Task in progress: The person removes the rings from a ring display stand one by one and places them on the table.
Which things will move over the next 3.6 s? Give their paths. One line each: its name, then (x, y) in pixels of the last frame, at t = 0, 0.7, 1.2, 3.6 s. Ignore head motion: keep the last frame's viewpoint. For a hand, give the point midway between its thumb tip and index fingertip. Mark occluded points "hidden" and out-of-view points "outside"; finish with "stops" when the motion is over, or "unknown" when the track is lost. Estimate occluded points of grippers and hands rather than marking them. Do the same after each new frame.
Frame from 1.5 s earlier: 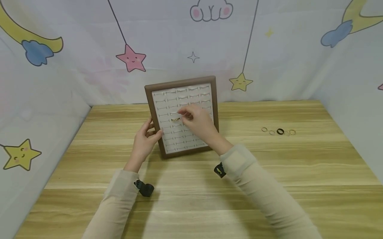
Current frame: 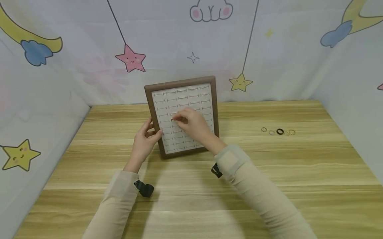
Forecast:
gold ring: (174, 119) (198, 108) (243, 99) (301, 135)
right hand: (172, 121) (196, 107) (238, 96) unknown

